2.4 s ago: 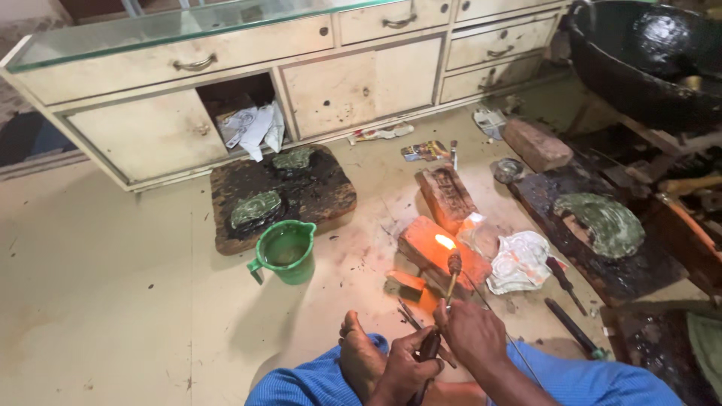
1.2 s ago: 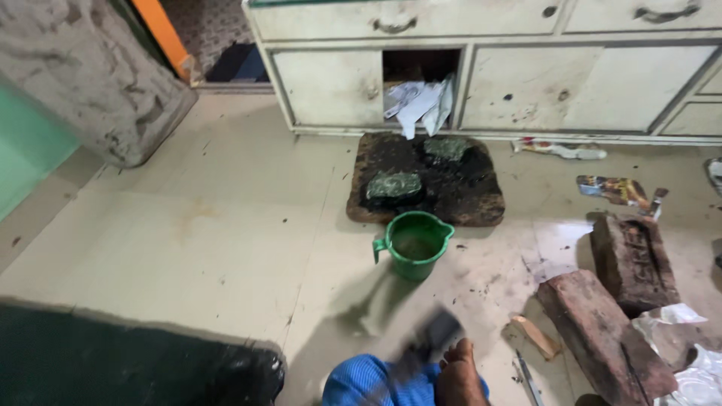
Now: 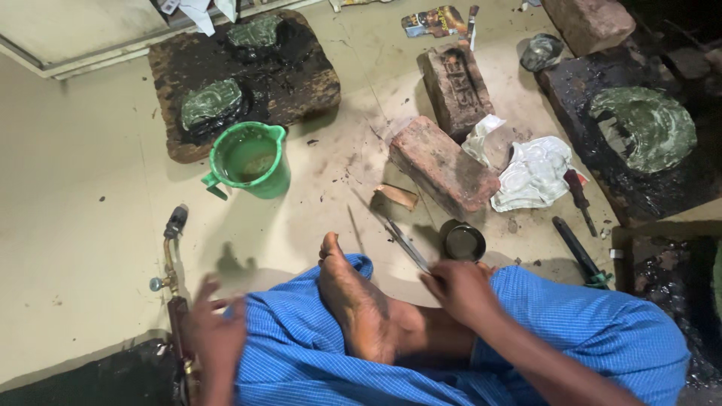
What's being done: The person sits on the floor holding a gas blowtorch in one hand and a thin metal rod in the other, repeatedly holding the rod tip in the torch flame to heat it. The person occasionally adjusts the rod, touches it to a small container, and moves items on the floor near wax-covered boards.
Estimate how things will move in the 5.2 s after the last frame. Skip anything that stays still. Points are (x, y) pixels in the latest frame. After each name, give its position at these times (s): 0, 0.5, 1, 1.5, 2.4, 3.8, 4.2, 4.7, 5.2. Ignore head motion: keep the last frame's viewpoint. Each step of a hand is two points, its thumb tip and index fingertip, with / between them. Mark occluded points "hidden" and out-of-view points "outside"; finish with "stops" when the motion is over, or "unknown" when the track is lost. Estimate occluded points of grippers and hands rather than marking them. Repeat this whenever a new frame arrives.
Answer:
thin metal rod with loop end: (389, 228) (366, 185) stops
steel tweezers: (411, 248) (399, 234) (422, 233) (495, 166) hidden (461, 133) (483, 184) (530, 183) (518, 162)
small oblong white metal sheet: (486, 140) (486, 140) (486, 140) (481, 136) hidden (430, 82) (466, 128) stops
left hand: (238, 298)/(212, 281) (251, 292)/(238, 283) (247, 292)/(236, 285) (247, 292)/(236, 285) (256, 280)/(241, 273) (253, 286)/(243, 281) (250, 289)/(241, 284) stops
right hand: (426, 279)/(438, 283) (420, 259)/(420, 248) (432, 252)/(432, 244) (500, 188)/(503, 180) (522, 140)/(514, 137) (470, 147)/(466, 139) (493, 203)/(491, 199) (547, 198)/(546, 189) (545, 163)/(536, 165)

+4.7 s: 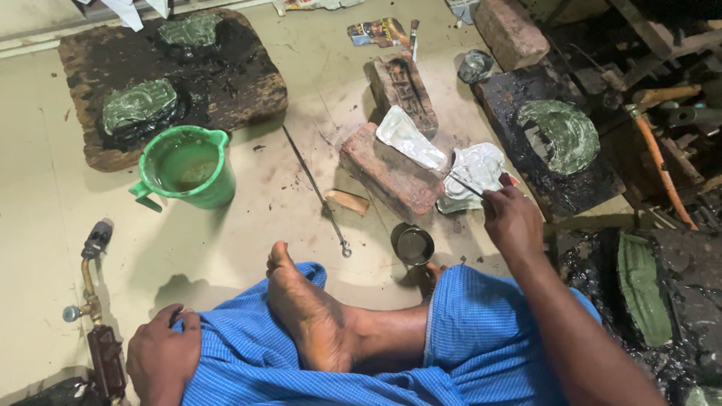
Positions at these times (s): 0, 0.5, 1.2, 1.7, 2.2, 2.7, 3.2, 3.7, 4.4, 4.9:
steel tweezers: (469, 188) (459, 169) (412, 141) (228, 132) (216, 158) (317, 146) (334, 176) (338, 179) (365, 175) (391, 187)
small oblong white metal sheet: (411, 140) (411, 140) (368, 137) (185, 129) (188, 154) (256, 108) (301, 163) (302, 161) (303, 151) (324, 163)
left hand: (188, 313)/(178, 308) (188, 313)/(176, 308) (193, 305)/(186, 304) (195, 300)/(190, 306) (201, 296)/(191, 296) (189, 263)/(168, 257) outside outside (237, 135)/(247, 134) (262, 133)/(272, 135)
right hand: (484, 201)/(483, 193) (481, 169)/(473, 171) (428, 151)/(423, 156) (257, 148)/(250, 147) (235, 161)/(230, 168) (322, 136)/(315, 141) (342, 186)/(339, 190) (353, 191)/(348, 190) (383, 185)/(372, 184) (412, 200)/(399, 198)

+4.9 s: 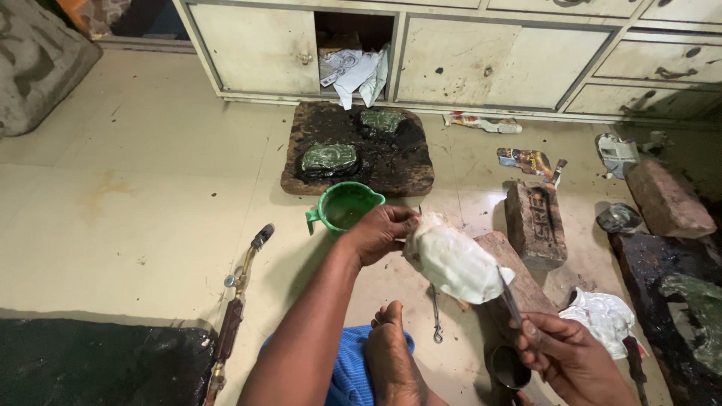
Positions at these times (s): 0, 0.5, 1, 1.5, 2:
steel tweezers: (511, 307) (480, 325) (475, 366) (467, 367) (425, 320)
small oblong white metal sheet: (455, 259) (374, 178) (361, 188) (350, 196) (340, 163)
left hand: (416, 217)/(422, 221) (362, 145)/(370, 146) (358, 202)/(356, 208) (336, 175)/(336, 173) (314, 161)/(314, 161)
right hand: (530, 329)/(515, 321) (490, 339)/(482, 335) (486, 381)/(481, 374) (479, 384)/(474, 380) (433, 349)/(439, 314)

